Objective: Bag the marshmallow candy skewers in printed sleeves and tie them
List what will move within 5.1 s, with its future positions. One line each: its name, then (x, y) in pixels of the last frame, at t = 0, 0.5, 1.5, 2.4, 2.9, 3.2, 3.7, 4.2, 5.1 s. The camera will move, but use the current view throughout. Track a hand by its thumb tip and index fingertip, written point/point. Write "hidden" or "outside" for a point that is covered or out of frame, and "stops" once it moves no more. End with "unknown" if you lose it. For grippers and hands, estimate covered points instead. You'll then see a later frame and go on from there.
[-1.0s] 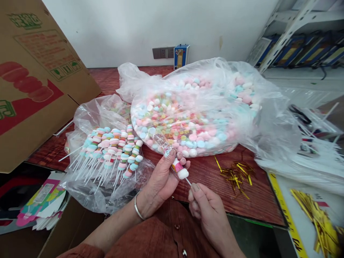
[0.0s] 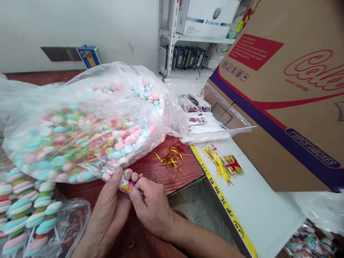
pastel marshmallow skewer: (121, 181) (123, 179) (123, 168) (123, 170) (120, 181) (130, 172) (150, 173) (164, 164) (156, 155)
clear printed sleeve: (112, 176) (119, 176) (123, 170) (124, 171) (121, 182) (130, 173) (149, 173) (163, 165) (155, 156)
gold twist tie: hidden hidden hidden hidden hidden hidden (181, 167) (160, 167) (152, 171)
left hand: (121, 168)/(128, 166) (119, 159)/(122, 162) (142, 179)/(144, 172) (139, 184)/(144, 176) (132, 190)/(135, 188) (134, 180)/(133, 178) (140, 179)/(145, 178) (148, 173)/(154, 165) (154, 166)/(154, 171)
right hand: (133, 188)/(133, 197) (141, 192)/(140, 201) (141, 184)/(139, 191) (141, 187)/(142, 193) (144, 194)/(143, 200) (184, 173)/(182, 170) (184, 165)/(182, 172) (165, 172)/(165, 179) (157, 173)/(153, 171)

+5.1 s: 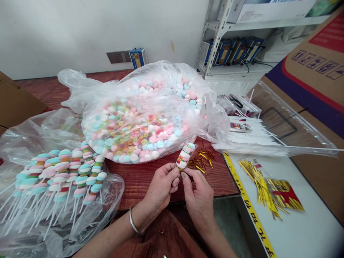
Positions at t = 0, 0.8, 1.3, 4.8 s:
pastel marshmallow skewer: (185, 156) (190, 159) (196, 183) hidden
clear printed sleeve: (185, 157) (190, 160) (198, 184) hidden
left hand: (183, 167)/(181, 171) (181, 172)/(188, 167) (186, 186)/(197, 200) unknown
right hand: (185, 175)/(181, 170) (185, 175)/(182, 180) (199, 186)/(201, 198) (237, 125)/(238, 123)

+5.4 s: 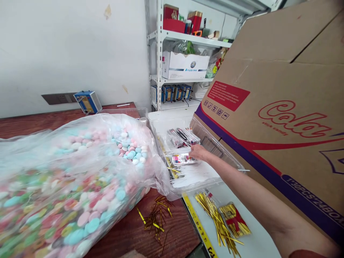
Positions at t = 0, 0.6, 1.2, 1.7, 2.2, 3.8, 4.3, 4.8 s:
small stack of printed sleeves: (183, 158) (186, 155) (124, 250) outside outside outside stops
right hand: (188, 154)/(189, 151) (191, 146)/(194, 144) outside outside (126, 245)/(122, 239) unknown

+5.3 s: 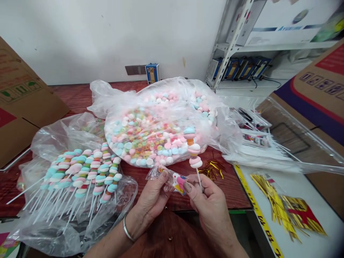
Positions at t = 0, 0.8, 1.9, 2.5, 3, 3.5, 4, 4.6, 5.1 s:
clear printed sleeve: (168, 178) (168, 173) (164, 171) (164, 165) (164, 163) (164, 160) (166, 160) (173, 158) (174, 158)
pastel marshmallow skewer: (193, 149) (190, 158) (179, 191) (178, 183) (177, 181) (176, 178) (177, 178) (182, 173) (183, 174)
left hand: (169, 171)/(165, 177) (167, 168)/(163, 172) (170, 164)/(168, 160) (169, 157)/(170, 161) (165, 155)/(172, 161) (163, 152)/(172, 159) (163, 152)/(174, 159) (178, 158)/(181, 157) (181, 159)/(187, 164)
right hand: (185, 182)/(185, 183) (202, 186)/(198, 180) (204, 221)/(192, 221) (194, 212)/(189, 210) (193, 200)/(192, 215) (188, 203)/(186, 206) (190, 197)/(191, 214) (193, 195)/(191, 198) (189, 196)/(187, 199)

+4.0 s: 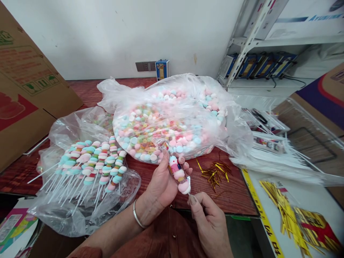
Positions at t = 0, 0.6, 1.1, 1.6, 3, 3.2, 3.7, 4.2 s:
clear printed sleeve: (170, 157) (177, 156) (178, 155) (186, 151) (180, 150) stops
pastel marshmallow skewer: (180, 176) (185, 172) (186, 173) (193, 167) (190, 168) (187, 167) (190, 167) (186, 161)
left hand: (167, 149)/(177, 157) (181, 156)/(185, 155) (185, 157)/(190, 163) (178, 153)/(190, 155) (182, 139)/(186, 142) (181, 138)/(185, 143) (185, 139)/(189, 146) (184, 142)/(192, 149)
right hand: (191, 196)/(192, 213) (195, 194)/(192, 197) (191, 195)/(188, 198) (201, 183)/(194, 192) (203, 186)/(196, 201) (196, 189)/(194, 190) (202, 184)/(196, 199) (200, 188)/(197, 181)

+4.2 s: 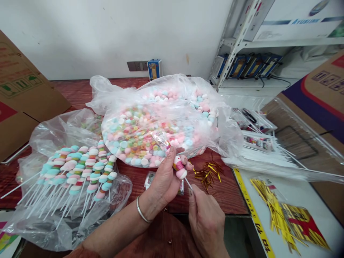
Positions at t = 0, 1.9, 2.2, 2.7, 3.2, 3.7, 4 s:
clear printed sleeve: (171, 153) (188, 163) (191, 169) (189, 180) (178, 176) (195, 185) (210, 181)
pastel marshmallow skewer: (177, 164) (187, 161) (189, 165) (188, 178) (178, 175) (197, 185) (212, 180)
gold twist tie: hidden hidden hidden hidden hidden (237, 208) (200, 186)
right hand: (191, 192)/(188, 184) (198, 184)/(191, 183) (204, 187)/(198, 192) (194, 199)/(190, 213) (221, 193)/(217, 189) (230, 198)/(228, 201) (202, 190)/(199, 195)

